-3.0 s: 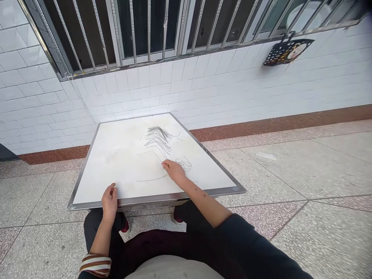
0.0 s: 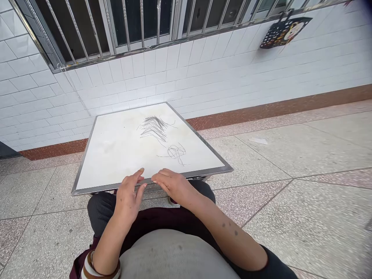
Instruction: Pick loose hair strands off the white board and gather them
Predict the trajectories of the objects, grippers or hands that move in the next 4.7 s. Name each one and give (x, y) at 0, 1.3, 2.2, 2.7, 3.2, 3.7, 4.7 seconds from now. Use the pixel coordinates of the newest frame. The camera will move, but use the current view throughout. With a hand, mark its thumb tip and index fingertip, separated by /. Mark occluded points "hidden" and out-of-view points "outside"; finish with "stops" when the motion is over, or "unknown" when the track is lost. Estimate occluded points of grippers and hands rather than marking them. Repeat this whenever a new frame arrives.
left hand: (141, 183)/(141, 170) (137, 189)/(145, 180) (147, 183)/(151, 172) (143, 185)/(149, 172) stops

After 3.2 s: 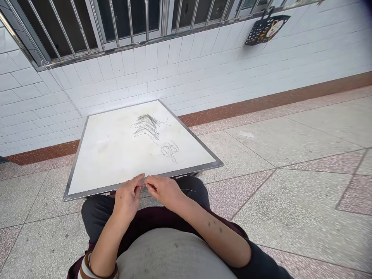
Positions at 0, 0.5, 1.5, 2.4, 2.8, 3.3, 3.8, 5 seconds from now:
thin dark strand: (144, 184) (144, 185) (144, 182) (162, 211) (162, 213) (139, 191) (142, 188) (137, 167)
left hand: (137, 187)/(144, 175) (138, 188)/(142, 175) (142, 186)/(143, 176) (139, 183)/(137, 173) (140, 186)/(139, 175) (132, 183)/(134, 176) (127, 184)/(130, 179) (117, 180)/(116, 172)
right hand: (150, 185)/(148, 187) (149, 184)/(147, 187) (148, 182)/(147, 186) (142, 188)/(143, 191) (142, 189)/(143, 195) (145, 194)/(147, 199) (158, 200)/(160, 208) (153, 186)/(152, 189)

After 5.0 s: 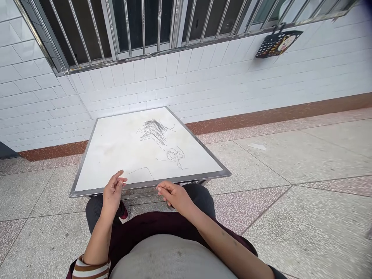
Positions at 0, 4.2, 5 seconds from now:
thin dark strand: (143, 168) (156, 145) (156, 145)
left hand: (124, 179)/(123, 172) (192, 231)/(195, 221) (175, 182)/(177, 171)
right hand: (158, 188)/(157, 191) (178, 150)/(180, 152) (183, 152)/(181, 154)

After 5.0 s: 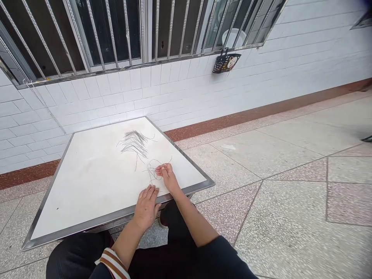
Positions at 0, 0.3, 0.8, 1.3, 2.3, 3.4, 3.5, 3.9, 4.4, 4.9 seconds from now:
thin dark strand: hidden hidden hidden (151, 172) (142, 180) (108, 199) (109, 202) (109, 219) (121, 223) (117, 270)
tangle of looped dark strands: (155, 170) (154, 171) (152, 174) (149, 174) (156, 176) (153, 177) (152, 181) stops
left hand: (158, 203)/(159, 189) (158, 202)/(158, 188) (159, 202)/(160, 188) (159, 203)/(159, 188) (137, 180)/(137, 177) (100, 192)/(97, 184) (101, 194)/(98, 185) (103, 209)/(105, 199) (114, 233)/(113, 214) (110, 234)/(109, 210)
right hand: (163, 166)/(161, 168) (160, 167)/(159, 170) (157, 169)/(156, 169) (156, 172)/(154, 172) (149, 178)/(146, 179) (147, 176)/(141, 171) (136, 189)/(130, 182) (116, 218)/(111, 212) (124, 215)/(121, 211) (120, 221)/(117, 219)

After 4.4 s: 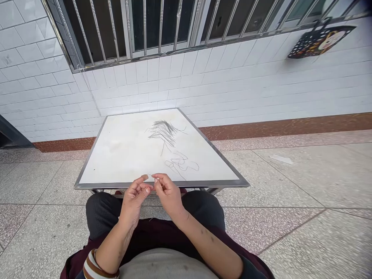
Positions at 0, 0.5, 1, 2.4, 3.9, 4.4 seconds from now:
thin dark strand: (153, 184) (149, 210) (159, 216) (152, 185) (158, 189) (155, 191)
left hand: (149, 187)/(147, 176) (147, 187)/(144, 173) (148, 189)/(146, 174) (146, 190)/(146, 171) (153, 191)/(155, 170) (147, 191)/(155, 174)
right hand: (155, 180)/(152, 178) (154, 181)/(150, 181) (155, 182)/(149, 183) (163, 185)/(155, 187) (160, 188)/(158, 191) (157, 191)/(156, 197)

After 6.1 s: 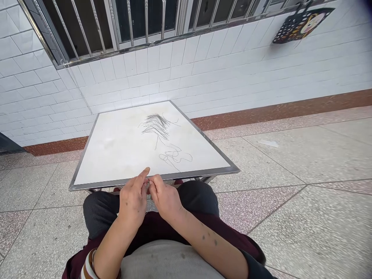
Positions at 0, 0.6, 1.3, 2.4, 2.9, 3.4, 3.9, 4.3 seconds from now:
thin dark strand: (149, 186) (150, 215) (148, 209) (139, 197) (137, 196) (133, 196) (131, 188) (134, 190)
left hand: (143, 183)/(148, 169) (139, 182)/(137, 170) (142, 185)/(139, 172) (139, 188)/(139, 177) (136, 187)/(137, 177) (124, 182)/(123, 173) (128, 182)/(126, 172) (131, 184)/(129, 174)
right hand: (150, 182)/(148, 184) (151, 184)/(147, 184) (149, 184)/(146, 191) (143, 195)/(140, 200) (144, 196)/(139, 200) (146, 199)/(142, 203) (137, 191)/(134, 191) (139, 192)/(135, 194)

